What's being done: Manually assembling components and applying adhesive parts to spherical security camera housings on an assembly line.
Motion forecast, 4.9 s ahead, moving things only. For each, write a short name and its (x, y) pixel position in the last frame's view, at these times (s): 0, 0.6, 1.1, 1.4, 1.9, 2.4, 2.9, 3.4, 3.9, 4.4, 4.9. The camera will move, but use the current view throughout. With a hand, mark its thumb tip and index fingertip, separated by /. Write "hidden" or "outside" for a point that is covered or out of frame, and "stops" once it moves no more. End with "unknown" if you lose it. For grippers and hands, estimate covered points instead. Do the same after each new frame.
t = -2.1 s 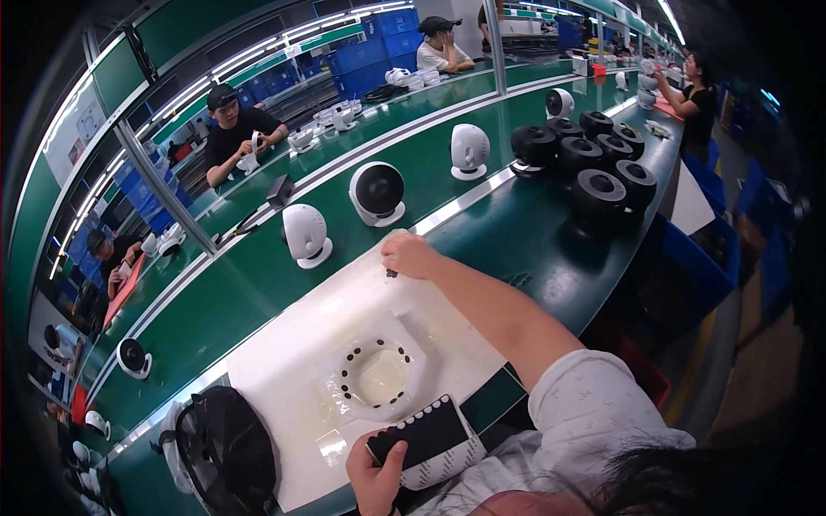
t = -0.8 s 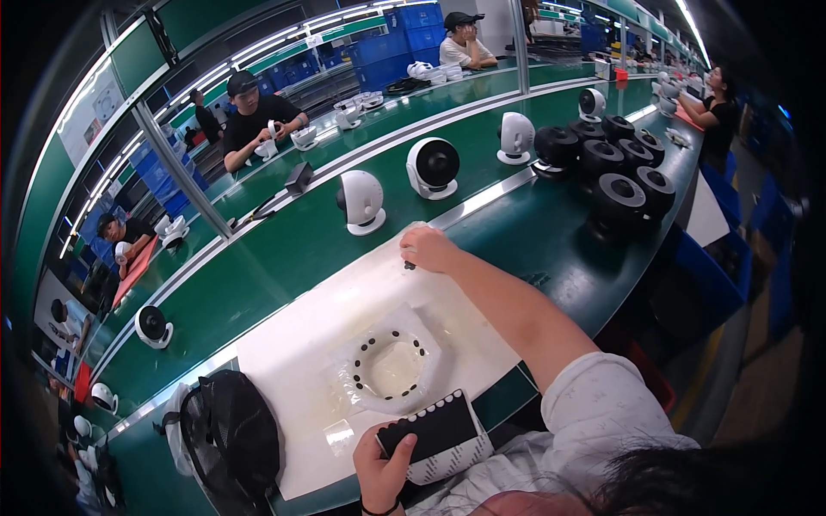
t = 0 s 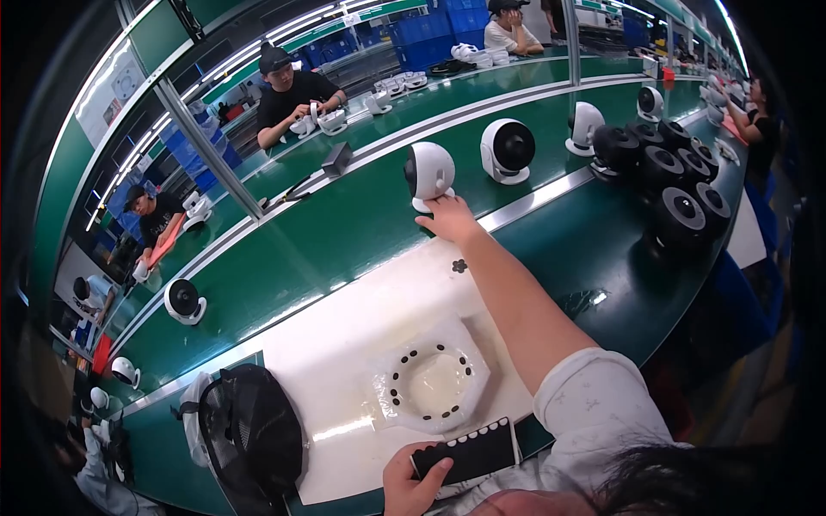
black adhesive pad sheet: (470, 454) (455, 449) (458, 451) (460, 449) (460, 486) (457, 488) (465, 490) (454, 494) (425, 480) (465, 485) (454, 455)
white spherical security camera: (430, 177) (408, 337) (419, 391) (420, 376) (413, 373) stops
left hand: (446, 460)/(432, 450) (433, 450)/(422, 447) (434, 450)/(422, 447) (435, 451)/(423, 447) (422, 469)/(410, 464) (412, 467)/(394, 461) (413, 469)/(395, 454) (404, 475)/(389, 464) (409, 469)/(393, 469) (416, 460)/(402, 461) (432, 456)/(415, 456)
right hand: (422, 220)/(426, 201) (411, 264)/(414, 268) (417, 334)/(430, 337) (423, 335)/(438, 328) (428, 495)/(418, 483) (419, 494)/(406, 490) (422, 499)/(392, 503) (426, 499)/(376, 505) (431, 463)/(364, 448) (419, 469)/(355, 467) (448, 375)/(400, 319)

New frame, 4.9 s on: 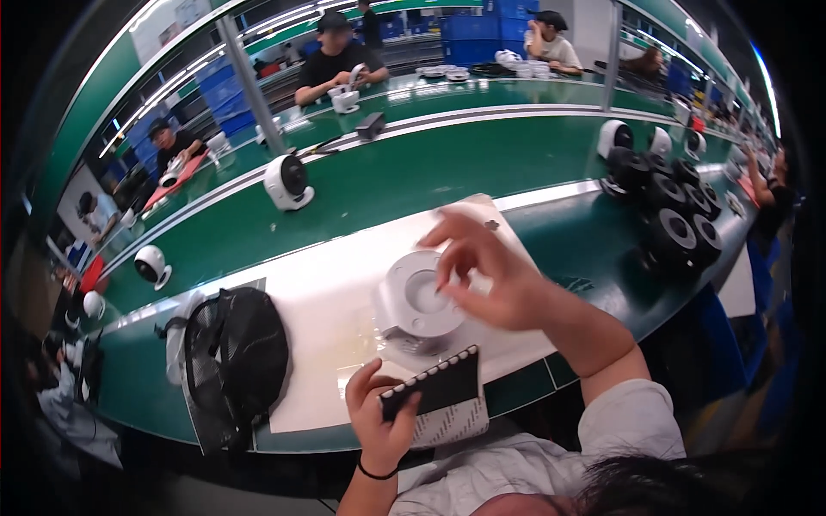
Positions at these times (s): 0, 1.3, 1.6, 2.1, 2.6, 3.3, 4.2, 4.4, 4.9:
black adhesive pad sheet: (436, 395) (445, 400) (443, 402) (440, 405) (434, 401) (423, 401) (424, 395) (426, 396) (365, 406)
white spherical security camera: (421, 298) (421, 298) (421, 298) (421, 298) (421, 298) (421, 298) (421, 298) (401, 315) (472, 153)
left hand: (414, 393)/(399, 388) (430, 389)/(416, 377) (429, 387)/(414, 378) (426, 387)/(412, 380) (421, 406)/(404, 392) (405, 400)/(392, 404) (404, 392)/(387, 389) (405, 398)/(388, 392) (342, 411)/(323, 398)
right hand: (453, 296)/(428, 225) (417, 293)/(389, 265) (425, 323)/(412, 309) (440, 364)/(430, 345) (462, 394)/(463, 360) (467, 373)/(468, 366) (455, 353)/(448, 316) (440, 306)/(431, 304) (468, 183)/(474, 180)

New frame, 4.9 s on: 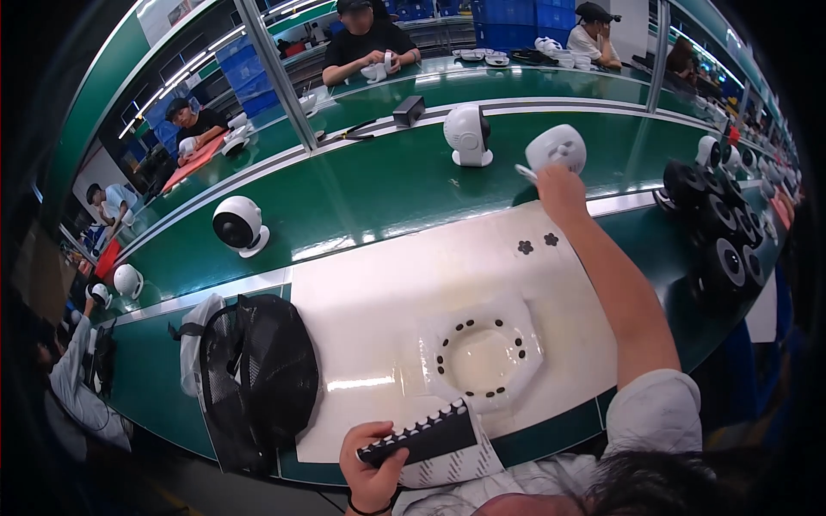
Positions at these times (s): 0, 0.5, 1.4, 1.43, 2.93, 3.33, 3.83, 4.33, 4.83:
black adhesive pad sheet: (432, 444) (420, 447) (434, 441) (435, 443) (444, 456) (437, 464) (441, 471) (479, 456) (473, 463)
white spherical security camera: (554, 155) (677, 218) stops
white spherical security camera: (467, 135) (472, 135) (487, 293) (486, 306) (451, 330) stops
left hand: (404, 449)/(382, 434) (395, 458)/(376, 438) (410, 453)/(398, 442) (411, 453)/(399, 443) (412, 455)/(393, 446) (417, 458)/(405, 454) (422, 461)/(411, 456) (453, 458)/(442, 446) (451, 462)/(443, 449)
right hand: (540, 185)/(546, 182) (481, 167)/(492, 163) (451, 233)/(485, 251) (441, 255)/(479, 266) (496, 432)/(491, 440) (485, 457)/(472, 470) (483, 460)/(477, 485) (509, 357)/(471, 364) (457, 362)/(440, 307)

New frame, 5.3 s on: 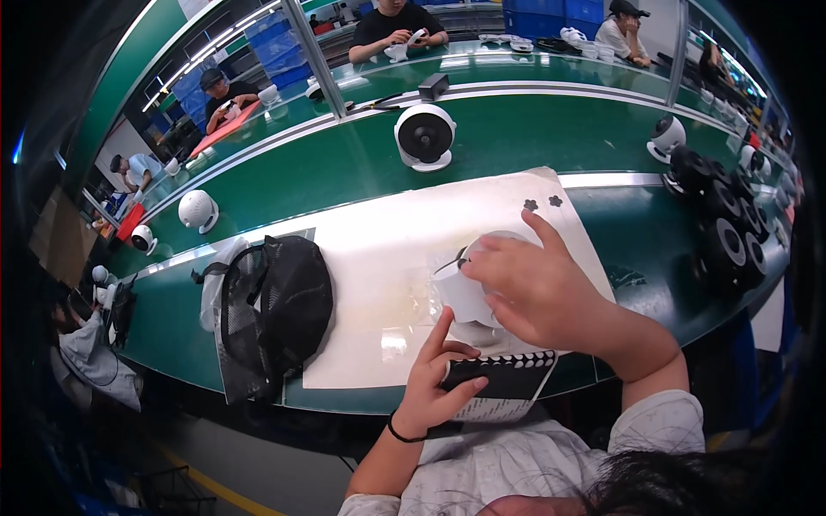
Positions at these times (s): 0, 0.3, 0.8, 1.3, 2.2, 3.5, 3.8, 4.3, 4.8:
black adhesive pad sheet: (503, 382) (494, 385) (470, 387) (452, 390) (444, 398) (358, 389) (353, 388) stops
left hand: (482, 381)/(474, 365) (474, 381)/(467, 363) (455, 381)/(448, 366) (441, 380)/(430, 368) (426, 394)/(416, 381) (342, 386)/(337, 366) (335, 382)/(332, 362) (330, 378)/(328, 364) (326, 379)/(324, 364)
right hand: (500, 294)/(477, 277) (498, 320)/(500, 317) (485, 370)/(492, 335) (492, 366)/(493, 363) (494, 349)/(483, 323) (422, 191)/(424, 185) (362, 329)/(355, 320) outside outside

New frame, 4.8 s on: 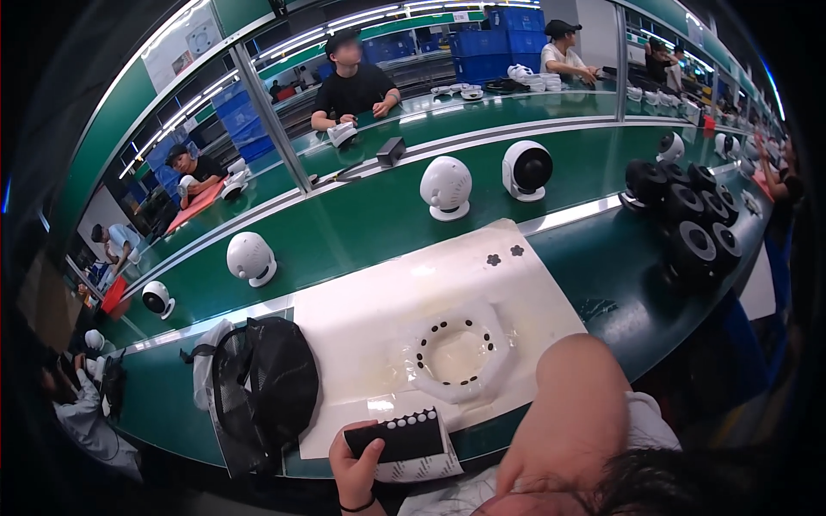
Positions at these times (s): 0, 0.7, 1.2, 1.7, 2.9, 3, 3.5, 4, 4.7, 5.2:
black adhesive pad sheet: (403, 444) (403, 443) (399, 444) (399, 446) (389, 449) (396, 448) (388, 448) (386, 448) (387, 449) (372, 443)
left hand: (378, 440)/(372, 426) (380, 441)/(372, 428) (377, 442)/(369, 430) (377, 444)/(369, 431) (366, 446)/(356, 431) (372, 446)/(364, 430) (363, 446)/(352, 431) stops
right hand: (615, 508)/outside (613, 485)/(590, 502) (649, 469)/(623, 493) (634, 481)/(609, 507) (683, 494)/outside (684, 503)/outside outside outside/(518, 499) (552, 514)/(541, 492) (523, 507)/(464, 494)

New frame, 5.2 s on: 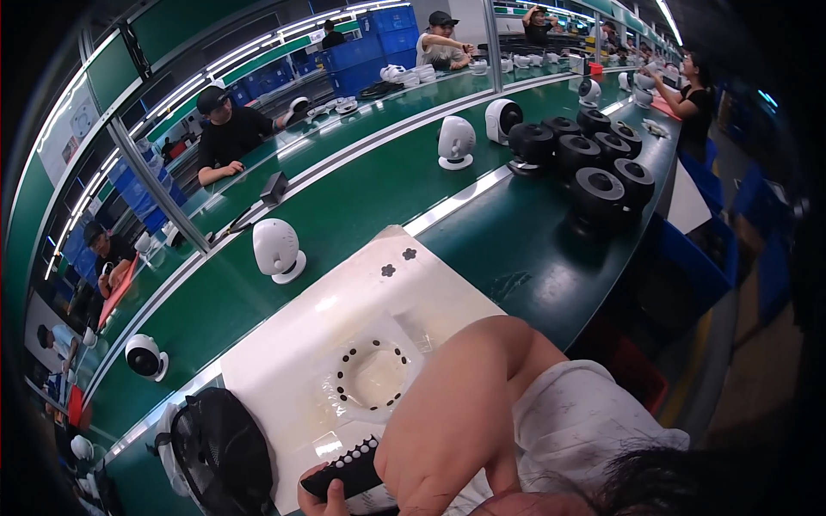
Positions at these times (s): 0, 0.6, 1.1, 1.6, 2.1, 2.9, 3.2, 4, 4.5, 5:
black adhesive pad sheet: (346, 473) (344, 475) (345, 474) (343, 475) (358, 481) (369, 483) (369, 477) (371, 484) (395, 452) (396, 457)
white spherical security camera: (277, 250) (277, 250) (277, 250) (277, 250) (277, 250) (358, 197) (358, 196) (354, 369) (370, 357) (360, 363)
left hand: (336, 480)/(324, 467) (336, 482)/(327, 471) (337, 480)/(329, 469) (337, 481)/(328, 470) (333, 485)/(323, 474) (341, 487)/(326, 474) (341, 481)/(328, 467) (346, 502)/(329, 490) (372, 466)/(353, 458) (373, 460)/(359, 447)
right hand: (491, 498)/(421, 504) (510, 494)/(420, 503) (541, 494)/(445, 515) (530, 490)/(418, 499) (374, 432)/(297, 418) (349, 242)/(356, 219) (358, 234)/(359, 225) (335, 340)/(348, 331) (366, 332)/(381, 326) (399, 436)/(360, 424)

